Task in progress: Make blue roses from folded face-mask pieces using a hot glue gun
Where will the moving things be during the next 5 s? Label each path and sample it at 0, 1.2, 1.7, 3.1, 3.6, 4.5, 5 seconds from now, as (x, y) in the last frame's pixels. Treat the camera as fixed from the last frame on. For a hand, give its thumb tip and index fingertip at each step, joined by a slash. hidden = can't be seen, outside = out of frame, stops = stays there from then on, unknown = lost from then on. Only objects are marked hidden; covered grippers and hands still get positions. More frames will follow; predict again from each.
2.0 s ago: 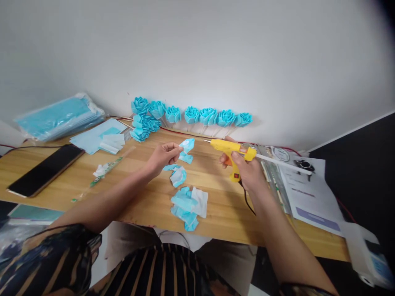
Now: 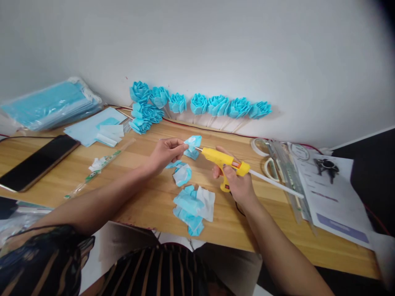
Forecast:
yellow hot glue gun: (225, 161) (225, 159) (226, 158) (244, 180) (244, 180) (244, 180) (247, 169)
folded blue mask petal: (193, 143) (193, 144) (194, 145) (198, 145) (206, 138) (192, 140) (184, 138)
left hand: (192, 146)/(184, 153) (191, 147)/(183, 154) (193, 147)/(184, 155) (192, 150)/(191, 153) (191, 146)/(192, 147) (189, 146)/(185, 149) (181, 140)/(176, 145)
right hand: (222, 163)/(215, 148) (219, 162)/(213, 152) (221, 160)/(214, 151) (221, 147)/(214, 141) (213, 135)/(215, 139) (234, 149)/(227, 140) (254, 178)/(249, 158)

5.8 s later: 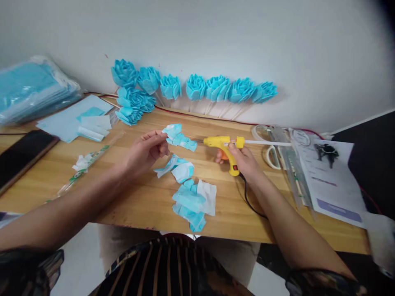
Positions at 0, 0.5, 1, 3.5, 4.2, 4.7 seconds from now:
yellow hot glue gun: (225, 145) (219, 146) (218, 148) (238, 140) (247, 149) (247, 149)
folded blue mask petal: (172, 132) (167, 134) (167, 135) (167, 131) (183, 148) (219, 131)
left hand: (168, 134)/(161, 144) (166, 135)/(159, 144) (166, 136)/(159, 144) (163, 133)/(155, 141) (177, 157)/(176, 156) (156, 132)/(158, 132)
right hand: (226, 142)/(218, 151) (221, 148)/(215, 155) (217, 150)/(217, 162) (228, 149)/(229, 136) (190, 145)/(185, 142) (229, 125)/(230, 126)

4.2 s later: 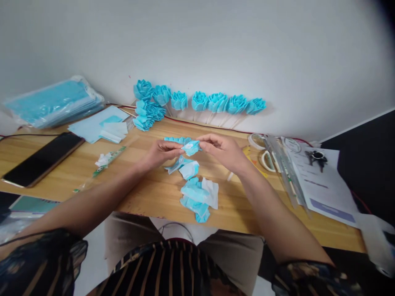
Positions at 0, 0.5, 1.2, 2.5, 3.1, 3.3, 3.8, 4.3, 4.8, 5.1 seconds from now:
folded blue mask petal: (191, 148) (221, 135) (208, 154) (199, 148) stops
left hand: (187, 154)/(185, 155) (166, 136)/(167, 137) (164, 127)/(171, 123) (185, 148)/(194, 148) (186, 149)/(193, 149) stops
right hand: (197, 145)/(193, 143) (228, 130)/(229, 131) (212, 149)/(211, 150) (201, 143)/(203, 145) (201, 143)/(203, 145) (202, 143)/(202, 145) (201, 140)/(194, 137) (206, 133)/(200, 132) (205, 132)/(199, 131) (199, 137)/(194, 139)

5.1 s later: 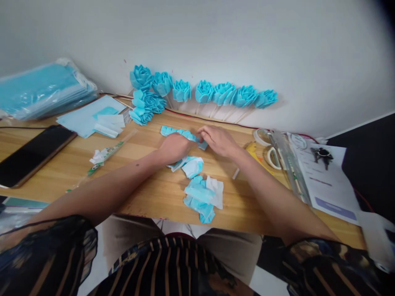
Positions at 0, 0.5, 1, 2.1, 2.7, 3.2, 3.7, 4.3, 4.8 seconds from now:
left hand: (188, 146)/(193, 146) (189, 146)/(194, 146) (188, 145)/(190, 148) (186, 135)/(191, 133) (203, 138)/(199, 140) (197, 138)/(196, 139) (201, 139)/(199, 141) (196, 137)/(194, 140) (201, 139)/(198, 142)
right hand: (203, 132)/(198, 134) (209, 126)/(202, 128) (205, 128)/(199, 131) (205, 130)/(203, 133) (208, 131)/(205, 123) stops

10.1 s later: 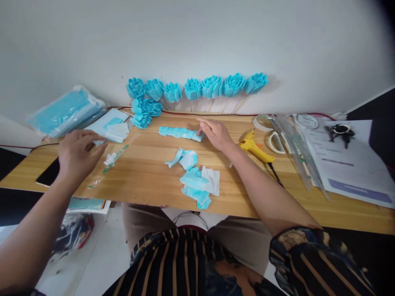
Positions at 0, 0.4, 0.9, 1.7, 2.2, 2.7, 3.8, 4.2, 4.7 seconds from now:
left hand: (109, 140)/(108, 132) (181, 139)/(186, 139) (187, 140)/(190, 142) unknown
right hand: (201, 123)/(193, 121) (199, 125)/(193, 123) (198, 125)/(191, 126) (200, 123)/(197, 118) (197, 126)/(194, 117) (192, 130)/(188, 120) (198, 122)/(192, 115) (203, 118)/(200, 112) (200, 121)/(195, 116)

